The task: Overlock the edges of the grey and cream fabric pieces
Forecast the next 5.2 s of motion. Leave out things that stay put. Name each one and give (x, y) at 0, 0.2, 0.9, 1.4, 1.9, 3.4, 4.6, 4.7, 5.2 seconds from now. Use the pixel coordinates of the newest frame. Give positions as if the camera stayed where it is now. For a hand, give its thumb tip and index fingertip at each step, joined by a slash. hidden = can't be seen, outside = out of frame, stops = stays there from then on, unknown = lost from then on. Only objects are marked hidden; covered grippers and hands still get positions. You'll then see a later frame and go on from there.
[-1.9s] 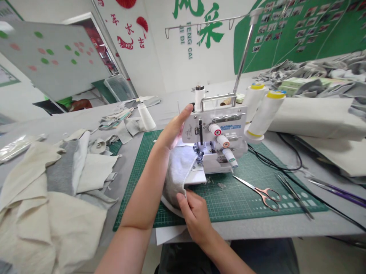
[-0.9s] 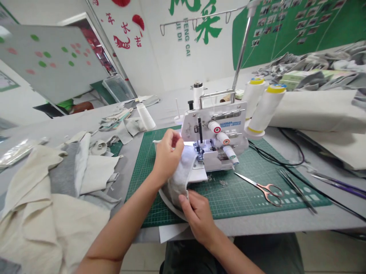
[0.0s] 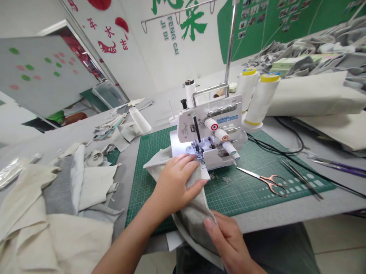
grey fabric piece: (192, 204) (195, 209) (194, 213) (195, 212) (186, 196) (180, 176) (180, 174) (180, 173) (178, 168)
left hand: (204, 181)/(200, 163) (210, 188)/(203, 166) (206, 190)/(203, 169) (208, 191)/(206, 169) (172, 128)/(172, 113) (201, 194)/(204, 176) (216, 207)/(212, 180) (216, 205)/(211, 178) (216, 201)/(208, 174)
right hand: (205, 220)/(211, 244) (215, 223)/(219, 252) (204, 240)/(220, 262) (217, 208)/(212, 187) (202, 193)/(197, 175) (210, 197)/(206, 196) (210, 201)/(207, 210) (210, 202)/(207, 209) (210, 203)/(211, 214)

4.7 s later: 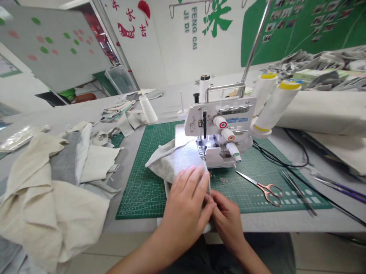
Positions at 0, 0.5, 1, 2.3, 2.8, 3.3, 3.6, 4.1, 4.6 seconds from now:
grey fabric piece: (180, 164) (179, 159) (181, 164) (181, 161) (180, 159) (179, 157) (178, 155) (175, 153) (175, 153)
left hand: (210, 200)/(210, 174) (211, 195)/(208, 169) (211, 205)/(208, 178) (212, 206)/(211, 182) (208, 198)/(210, 177) (206, 197)/(206, 175) (204, 192)/(204, 170) (200, 188)/(204, 171) (199, 187)/(203, 172)
right hand: (205, 196)/(201, 202) (205, 197)/(203, 207) (203, 198)/(204, 209) (202, 201)/(201, 209) (206, 199)/(195, 198) (205, 198)/(196, 190) (213, 193)/(211, 181) (208, 184)/(203, 171) (209, 184)/(203, 171)

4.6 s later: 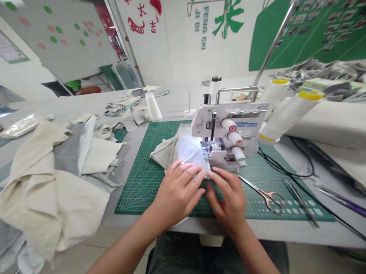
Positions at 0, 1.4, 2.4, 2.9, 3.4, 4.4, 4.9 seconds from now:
grey fabric piece: (180, 152) (177, 148) (179, 146) (175, 146) (184, 152) stops
left hand: (202, 189)/(207, 174) (207, 177)/(203, 153) (179, 176)/(187, 137) (190, 94)/(196, 106) (213, 97)/(218, 107) (211, 99)/(211, 109) (194, 104)/(193, 113)
right hand: (211, 186)/(207, 173) (210, 187)/(208, 175) (183, 178)/(176, 159) (172, 169)/(169, 151) (180, 172)/(175, 167) stops

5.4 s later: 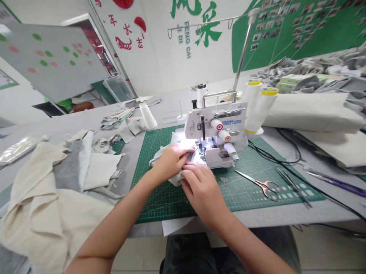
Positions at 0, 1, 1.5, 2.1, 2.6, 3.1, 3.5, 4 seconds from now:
grey fabric piece: (176, 161) (170, 160) (169, 162) (168, 189) (174, 196) (176, 190) (177, 190) (166, 187)
left hand: (187, 154)/(196, 153) (197, 169)/(207, 164) (201, 168)/(208, 161) (210, 178)/(209, 161) (199, 183)/(205, 169) (186, 152)/(189, 148) (199, 119)/(197, 109) (206, 175)/(205, 165)
right hand: (184, 176)/(180, 174) (197, 187)/(193, 194) (200, 188)/(197, 196) (225, 197)/(216, 196) (203, 183)/(198, 165) (197, 181)/(195, 165) (198, 181)/(195, 165) (201, 182)/(196, 166)

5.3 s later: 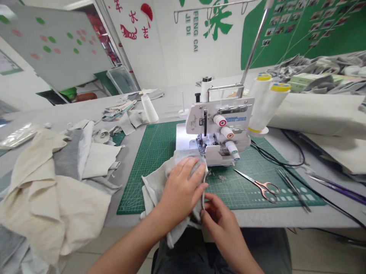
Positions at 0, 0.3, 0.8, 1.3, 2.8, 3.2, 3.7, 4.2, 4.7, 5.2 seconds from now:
grey fabric piece: (167, 186) (166, 186) (166, 186) (165, 184) (168, 176) (168, 174) (173, 170) (174, 172) (173, 171) (173, 169)
left hand: (205, 183)/(207, 166) (206, 184)/(207, 165) (205, 182)/(206, 164) (206, 182)/(206, 161) (215, 186)/(208, 161) (215, 182)/(207, 158) (216, 196)/(209, 168) (217, 188)/(210, 164) (210, 188)/(207, 163) (208, 186)/(207, 163)
right hand: (201, 208)/(198, 197) (206, 207)/(207, 185) (208, 206)/(205, 206) (198, 201)/(205, 208) (204, 196)/(206, 200) (201, 193)/(205, 195) (202, 197)/(204, 206) (198, 197)/(200, 205) (198, 200)/(199, 197) (198, 207)/(199, 199)

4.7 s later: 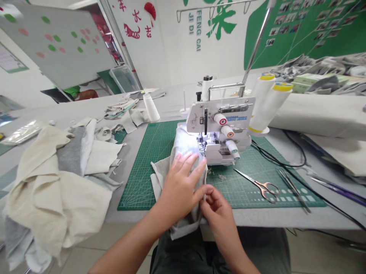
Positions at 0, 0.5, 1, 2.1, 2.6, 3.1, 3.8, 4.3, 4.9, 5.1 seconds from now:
grey fabric piece: (173, 169) (173, 167) (173, 167) (174, 165) (175, 164) (175, 162) (176, 160) (177, 161) stops
left hand: (209, 186)/(207, 162) (208, 184)/(207, 161) (210, 182)/(206, 158) (213, 181)/(206, 157) (212, 198)/(208, 168) (214, 187)/(208, 161) (213, 188)/(206, 162) (214, 192)/(209, 165) (212, 190)/(208, 165) (217, 203)/(208, 170)
right hand: (197, 197)/(198, 195) (197, 204)/(198, 196) (195, 208)/(195, 192) (196, 202)/(195, 202) (195, 206)/(196, 203) (194, 199)/(199, 203) (197, 196)/(198, 202) (196, 197)/(197, 208) (200, 194)/(201, 211) (198, 196)/(198, 209)

